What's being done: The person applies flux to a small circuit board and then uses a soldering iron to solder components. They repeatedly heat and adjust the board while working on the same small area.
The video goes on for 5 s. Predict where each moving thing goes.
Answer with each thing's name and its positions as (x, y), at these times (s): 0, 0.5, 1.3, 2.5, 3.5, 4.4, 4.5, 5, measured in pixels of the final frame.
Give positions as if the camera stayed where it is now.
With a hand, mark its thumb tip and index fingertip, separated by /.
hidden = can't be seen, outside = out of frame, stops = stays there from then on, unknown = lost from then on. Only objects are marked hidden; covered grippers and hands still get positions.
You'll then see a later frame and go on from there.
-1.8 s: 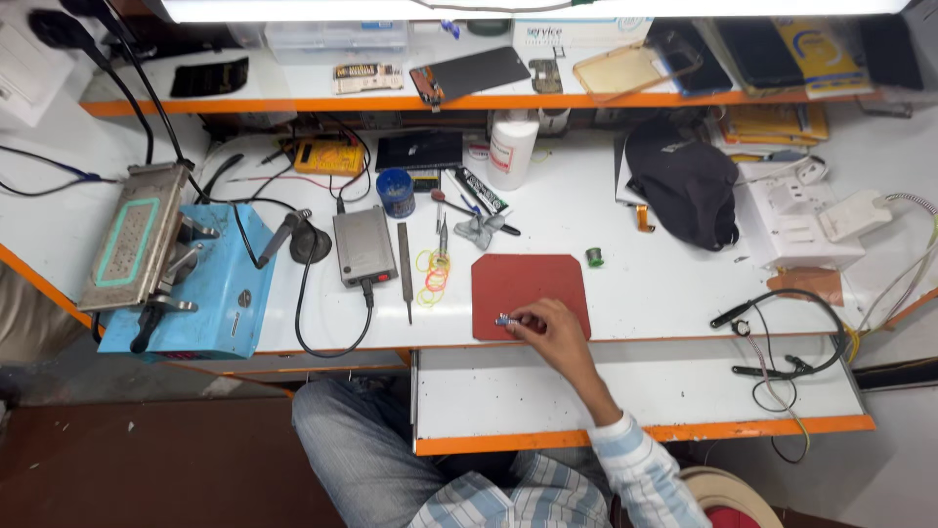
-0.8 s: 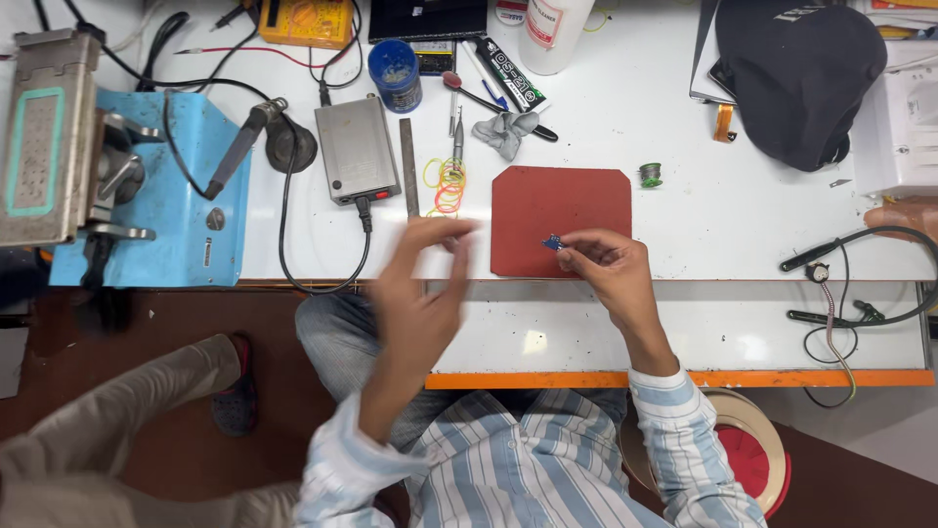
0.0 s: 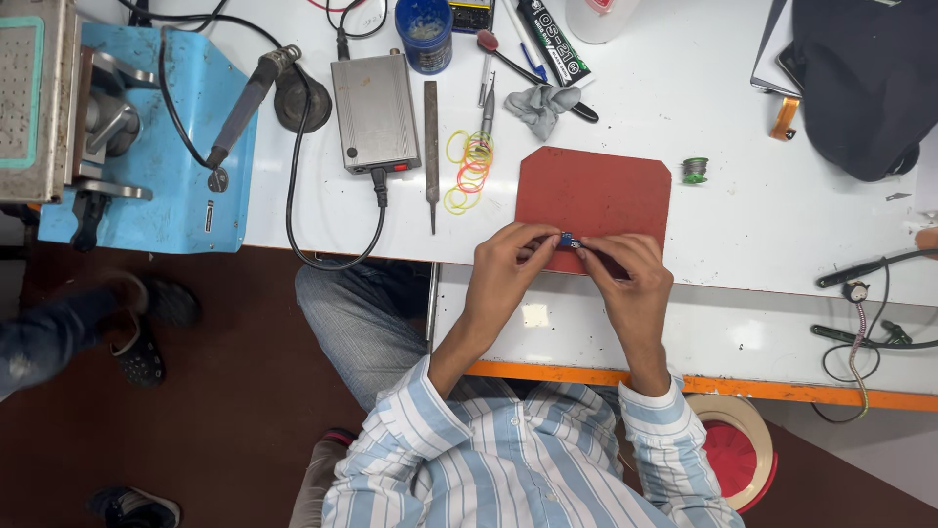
small blue circuit board: (569, 242) (570, 255) (568, 269) stops
blue flux paste jar: (425, 34) (425, 34) hidden (419, 41) (479, 224) (502, 229) (502, 229) (520, 240)
left hand: (552, 245)/(555, 232) (574, 266)/(572, 240) (571, 276)/(573, 254) (547, 269)/(552, 258) (511, 236)/(465, 190) (533, 243)/(494, 196) (534, 244)/(494, 198) (538, 255)/(515, 202)
right hand: (580, 255)/(585, 241) (588, 263)/(589, 246) (689, 202)/(701, 173) (389, 56)/outside (677, 52)/(666, 35) outside outside (737, 292)/(777, 263)

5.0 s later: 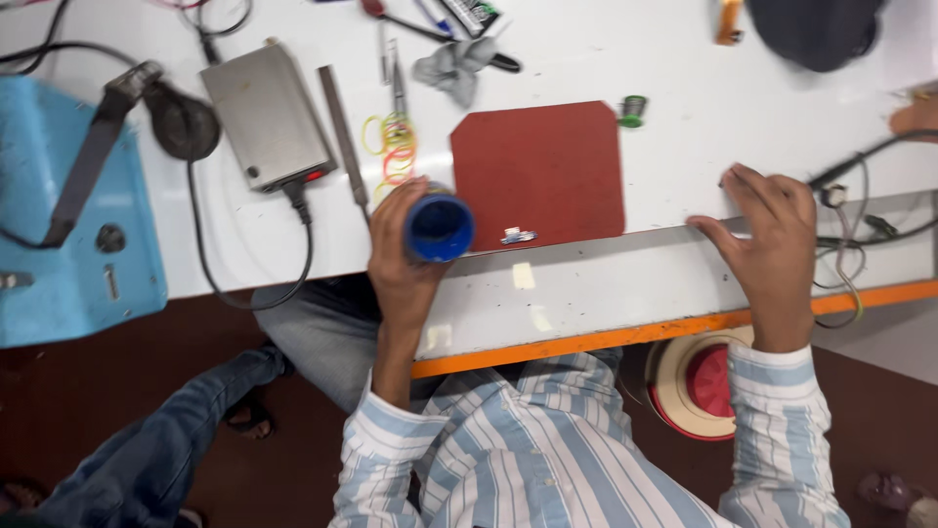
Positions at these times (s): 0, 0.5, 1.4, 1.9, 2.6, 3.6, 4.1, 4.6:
blue flux paste jar: (438, 227) (499, 224) (503, 212) (518, 198) (500, 174) (486, 161) stops
small metal blade: hidden hidden (522, 252) (531, 237) (575, 221) (570, 227) (537, 239) (535, 238)
left hand: (467, 235)/(420, 187) (513, 242)/(493, 199) (510, 221)/(496, 195) (524, 206)/(513, 170) (524, 202)/(477, 129) (458, 197)/(460, 212) (521, 250)/(516, 212) (517, 245)/(510, 222)
right hand: (692, 222)/(728, 181) (663, 242)/(672, 238) (531, 260)/(533, 249) (539, 244)/(543, 231) (594, 222)/(592, 212) (582, 231)/(582, 218) (544, 256)/(546, 240) (539, 255)/(538, 244)

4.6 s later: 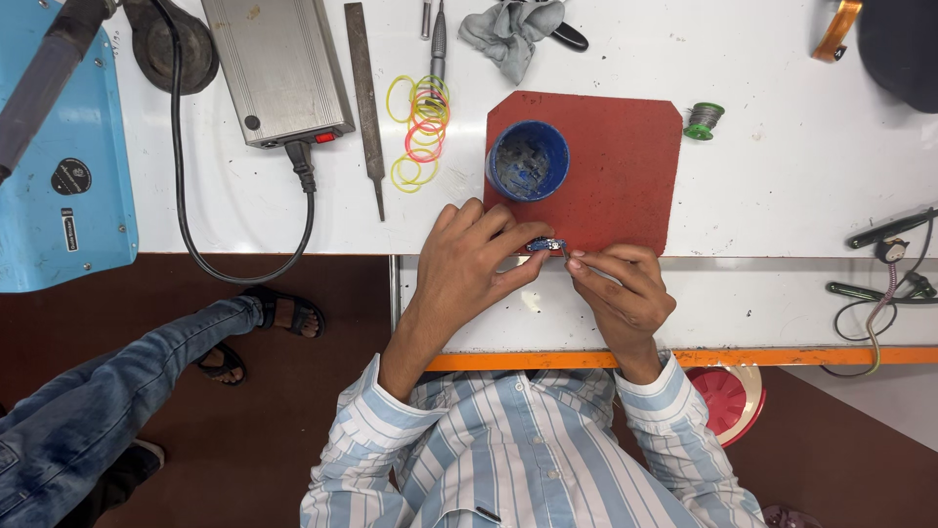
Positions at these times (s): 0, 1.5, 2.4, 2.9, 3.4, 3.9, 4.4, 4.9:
left hand: (546, 259)/(544, 232) (543, 261)/(540, 234) (542, 260)/(542, 230) outside/(168, 524) (521, 277)/(516, 242) (542, 258)/(537, 231) stops
right hand: (566, 270)/(569, 261) (554, 278)/(556, 272) (561, 272)/(566, 268) (577, 269)/(587, 265) (569, 271)/(574, 266) (559, 275)/(561, 267) (558, 272)/(561, 266) (558, 281)/(561, 279)

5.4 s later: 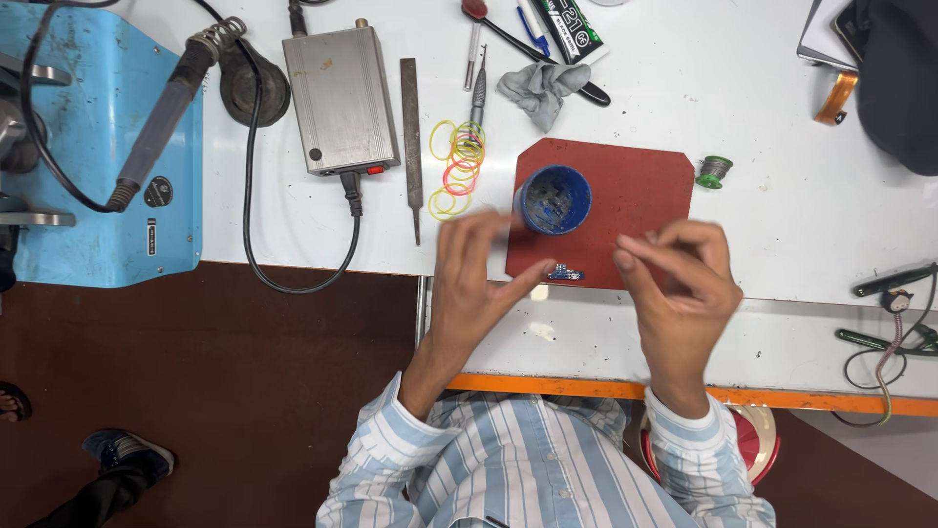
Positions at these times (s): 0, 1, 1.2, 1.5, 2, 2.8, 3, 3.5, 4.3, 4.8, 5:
small metal blade: (613, 246) (572, 270) (570, 271) (587, 269) (587, 291) (583, 294) (586, 294) (578, 293) (569, 297) (646, 200) (641, 205)
left hand: (549, 266)/(521, 219) (563, 247)/(546, 214) (564, 246)/(547, 210) (567, 248)/(552, 192) (553, 250)/(503, 179) (556, 294)/(561, 271) (556, 294)/(559, 269) (558, 295)/(558, 272) (557, 290)/(558, 268) (519, 277)/(517, 260) (454, 255)/(445, 239)
right hand: (616, 255)/(627, 241) (571, 283)/(588, 269) (572, 285)/(586, 271) (595, 283)/(606, 267) (590, 299)/(599, 294) (583, 305)/(587, 304) (586, 303)/(590, 302) (576, 310)/(580, 313) (575, 317)/(573, 317) (647, 225)/(644, 215) (643, 228)/(646, 217)

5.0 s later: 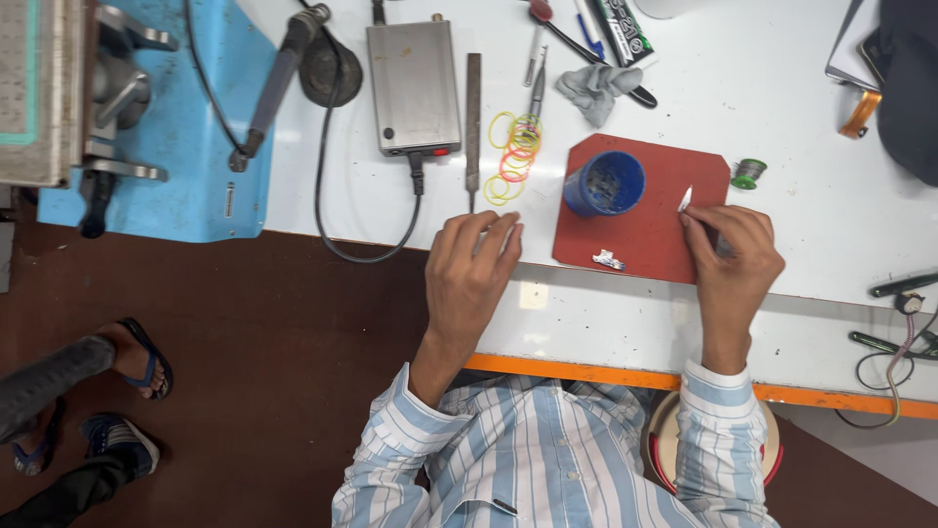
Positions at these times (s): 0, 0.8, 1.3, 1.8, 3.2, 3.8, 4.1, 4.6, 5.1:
grey soldering iron: (277, 85) (269, 58) (330, 188) (641, 254) (744, 204) stops
left hand: (517, 232)/(512, 216) (286, 78)/(251, 51) (374, 176)/(333, 170) (653, 312)/(647, 251) (601, 282)/(599, 260) stops
right hand: (686, 221)/(690, 210) (700, 220)/(697, 218) (729, 260)/(732, 252) (609, 296)/(629, 255) (716, 221)/(698, 216) stops

